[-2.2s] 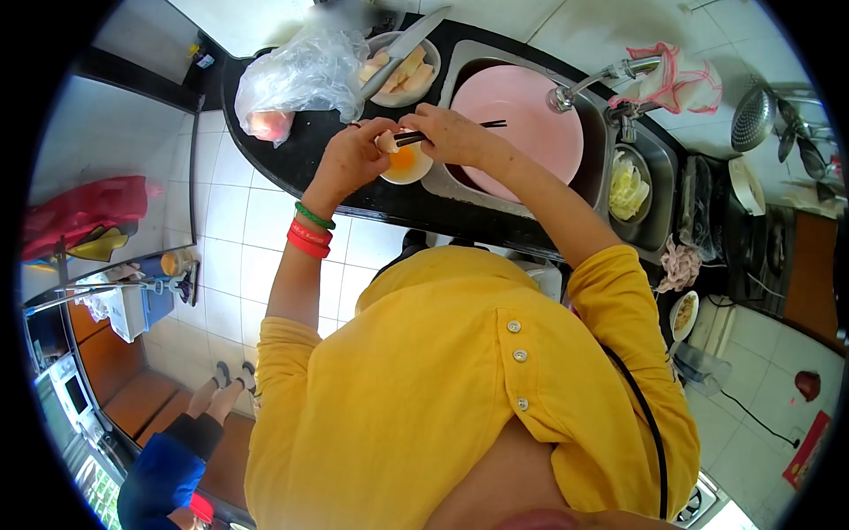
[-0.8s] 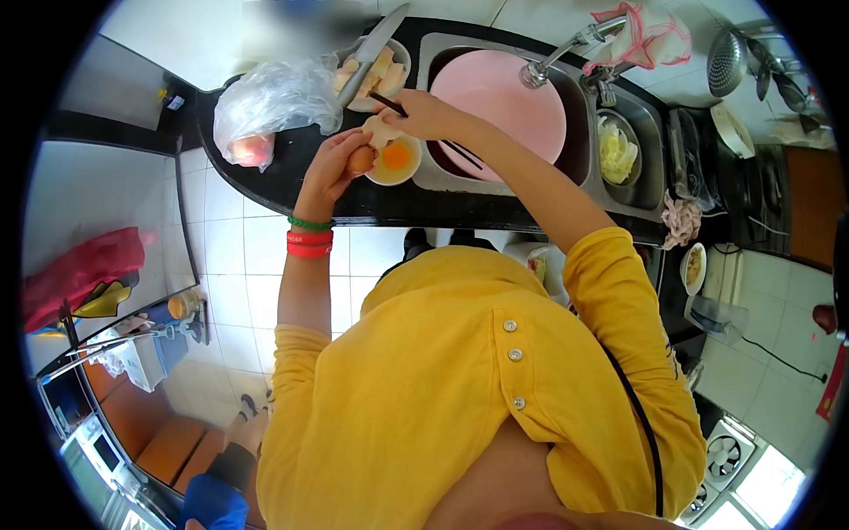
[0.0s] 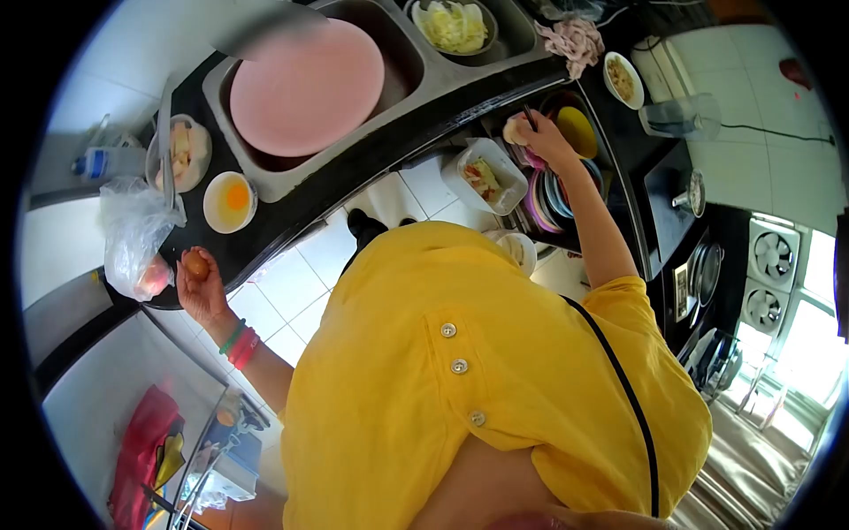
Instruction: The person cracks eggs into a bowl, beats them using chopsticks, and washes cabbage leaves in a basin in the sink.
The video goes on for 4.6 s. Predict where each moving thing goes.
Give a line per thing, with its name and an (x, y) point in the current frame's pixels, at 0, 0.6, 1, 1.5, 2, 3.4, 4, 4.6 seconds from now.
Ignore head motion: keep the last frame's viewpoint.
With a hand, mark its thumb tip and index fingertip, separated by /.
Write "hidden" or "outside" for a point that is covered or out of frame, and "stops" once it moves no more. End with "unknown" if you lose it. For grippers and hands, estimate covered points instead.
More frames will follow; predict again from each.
dark chopsticks: (533, 123) (392, 157) (242, 201) (216, 210) (172, 228) (222, 211) (218, 206) (215, 210)
small white egg bowl: (231, 201) (231, 201) (237, 221) (233, 228) (232, 206) stops
brown egg: (196, 264) (201, 280) (179, 294) (188, 268) (169, 254) hidden (192, 250) hidden
left hand: (179, 267)/(185, 252) (205, 283)/(195, 273) (188, 286)/(170, 285) (174, 273)/(184, 255) (165, 268)/(169, 245) (195, 239)/(202, 226) (196, 267)/(187, 238) (183, 270)/(174, 247)
right hand: (512, 124)/(513, 118) (378, 176)/(388, 175) (239, 219)/(250, 211) (212, 229)/(211, 204) (178, 254)/(169, 236) (208, 245)/(196, 232) (208, 227)/(192, 227) (197, 229)/(184, 227)

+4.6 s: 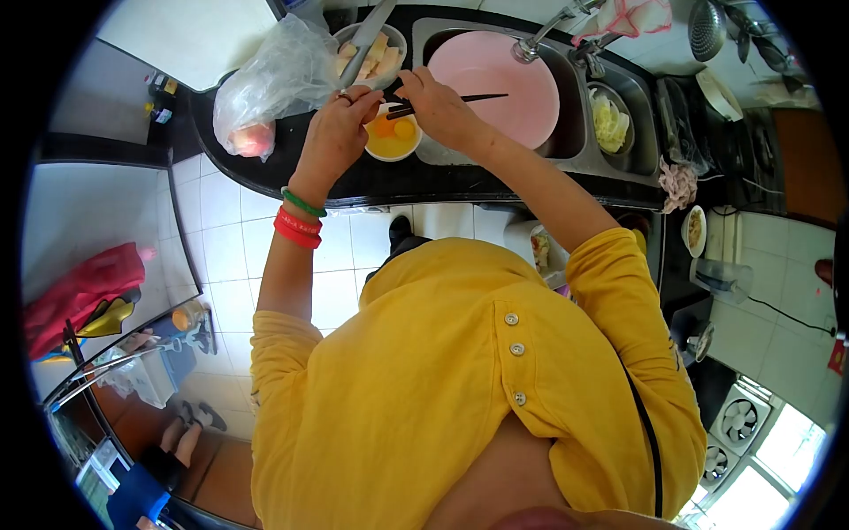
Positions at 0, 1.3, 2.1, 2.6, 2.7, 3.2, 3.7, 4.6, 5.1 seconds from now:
dark chopsticks: (447, 103) (586, 112) (649, 154) (683, 183) (651, 159) (475, 124) (482, 107) (664, 215) (715, 310)
small white egg bowl: (391, 134) (391, 134) (391, 134) (391, 134) (391, 134) (391, 134) (401, 109) (594, 166) (665, 238)
left hand: (362, 121)/(380, 96) (578, 126)/(570, 102) (584, 179)/(579, 164) (500, 160)/(488, 167) (442, 160)/(429, 168) (375, 126)/(359, 123) (395, 115)/(388, 91) (622, 146)/(613, 149) (691, 231)/(680, 228)
right hand: (411, 103)/(405, 91) (578, 114)/(583, 110) (648, 241)/(656, 241) (693, 176)/(677, 184) (662, 154)/(647, 163) (476, 116)/(469, 119) (499, 91)/(488, 95) (681, 224)/(671, 221) (720, 309)/(714, 304)

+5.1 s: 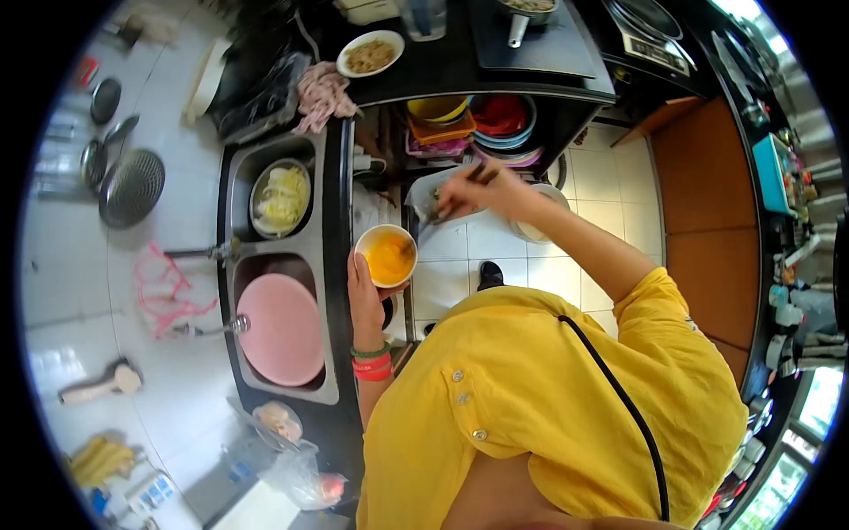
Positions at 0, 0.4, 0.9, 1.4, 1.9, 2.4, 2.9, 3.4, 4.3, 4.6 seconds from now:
dark chopsticks: (452, 200) (518, 143) (491, 86) (483, 36) (473, 33) (482, 19) (476, 26) (490, 18) (468, 24) (476, 25)
small white egg bowl: (386, 256) (429, 205) (429, 121) (427, 65) (442, 53) (451, 41) (448, 24) (448, 24) (437, 32) (426, 35)
clear water pitcher with blue handle: (423, 17) (423, 17) (423, 17) (423, 17) (423, 17) (423, 17) outside outside stops
left hand: (357, 255)/(366, 245) (405, 193)/(412, 188) (408, 100)/(418, 101) (408, 50)/(417, 54) (425, 41)/(430, 46) (438, 38)/(422, 41) outside outside (429, 46)/(428, 40) (417, 51)/(418, 42)
right hand: (448, 189)/(443, 202) (518, 125)/(508, 137) (503, 67)/(495, 79) (497, 25)/(490, 33) (480, 22)/(475, 28) (486, 14)/(484, 17) (488, 16)/(484, 20) (492, 11)/(490, 14) (485, 12)/(478, 18) (490, 17)/(481, 24)

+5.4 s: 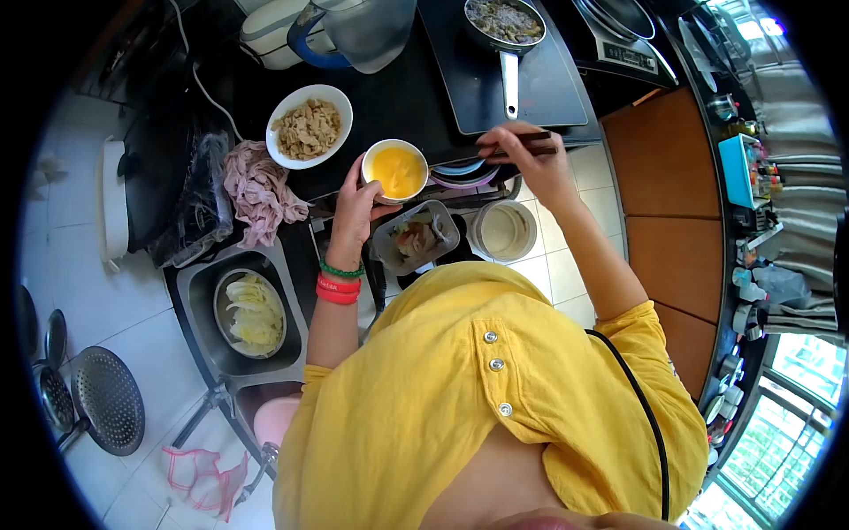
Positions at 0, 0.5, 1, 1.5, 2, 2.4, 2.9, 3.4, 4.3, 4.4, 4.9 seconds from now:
dark chopsticks: (488, 151) (487, 170) (496, 158) (490, 183) (489, 170) (453, 196) (400, 260) (379, 252) (465, 169) (467, 175) (468, 161)
small white egg bowl: (395, 171) (407, 171) (416, 175) (408, 185) (399, 189) (377, 222) (335, 296) (325, 290) (391, 189) (395, 186) (399, 181)
left hand: (382, 188)/(373, 154) (389, 191)/(383, 155) (397, 189)/(396, 156) (391, 200)/(388, 167) (383, 203)/(376, 172) (368, 230)/(364, 196) (337, 299)/(324, 266) (323, 293)/(311, 263) (379, 198)/(376, 170) (381, 195)/(379, 166) (382, 192)/(385, 161)
right hand: (486, 150)/(475, 156) (515, 149)/(495, 161) (529, 146)/(512, 151) (506, 169)/(489, 174) (505, 158)/(493, 159) (485, 169)/(469, 180) (407, 239)/(404, 245) (392, 225)/(386, 235) (481, 149)/(473, 153) (491, 144)/(479, 149) (494, 140)/(478, 148)

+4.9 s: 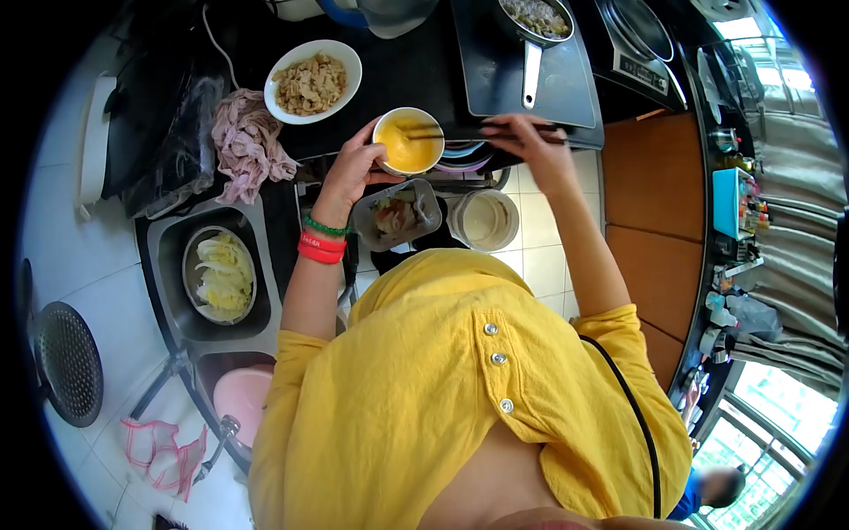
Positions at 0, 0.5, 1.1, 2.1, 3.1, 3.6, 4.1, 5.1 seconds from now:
dark chopsticks: (486, 132) (470, 156) (472, 161) (483, 149) (487, 146) (471, 153) (484, 148) (376, 214)
small white egg bowl: (407, 142) (394, 155) (395, 153) (398, 146) (403, 154) (399, 148) (397, 156) (317, 242)
left hand: (385, 152)/(391, 121) (375, 163)/(376, 133) (376, 162)/(378, 131) (377, 155)/(384, 123) (381, 164)/(388, 132) (378, 156)/(384, 126) (376, 168)/(381, 133) (300, 262)/(296, 225)
right hand: (517, 115)/(498, 121) (496, 131)/(483, 138) (512, 134)/(495, 139) (506, 133)/(488, 139) (505, 130)/(489, 133) (506, 129)/(490, 139) (517, 133)/(500, 138) (390, 193)/(381, 202)

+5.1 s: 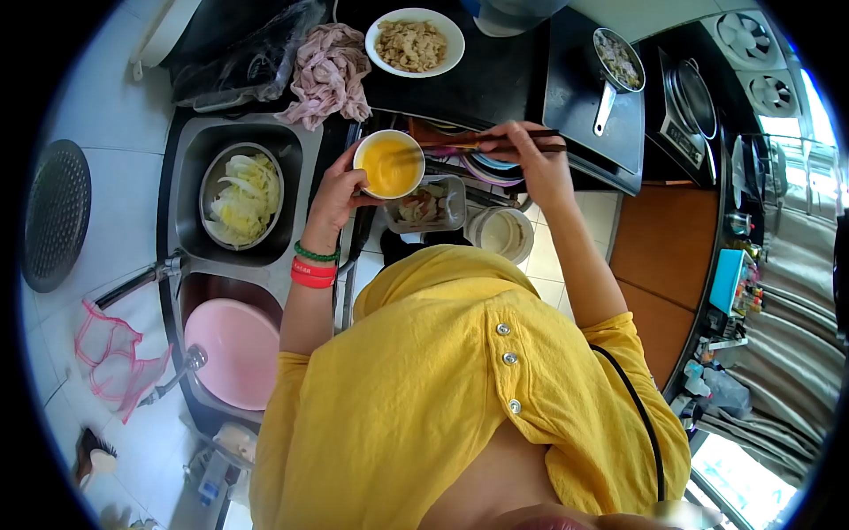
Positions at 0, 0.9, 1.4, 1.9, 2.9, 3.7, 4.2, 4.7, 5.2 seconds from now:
dark chopsticks: (480, 144) (583, 103) (581, 95) (592, 88) (579, 87) (565, 92) (581, 85) (574, 90) (565, 95)
small white egg bowl: (389, 164) (510, 87) (514, 80) stops
left hand: (367, 176)/(370, 144) (495, 86)/(498, 69) (500, 77)/(502, 62) (496, 72)/(491, 58) (508, 103)/(488, 56) stops
right hand: (503, 129)/(487, 136) (602, 97)/(590, 96) (601, 88)/(588, 89) (613, 85)/(602, 85) (591, 83)/(577, 85) (594, 81)/(580, 84) (596, 79)/(586, 79) (600, 82)/(588, 83) (590, 86)/(578, 89)

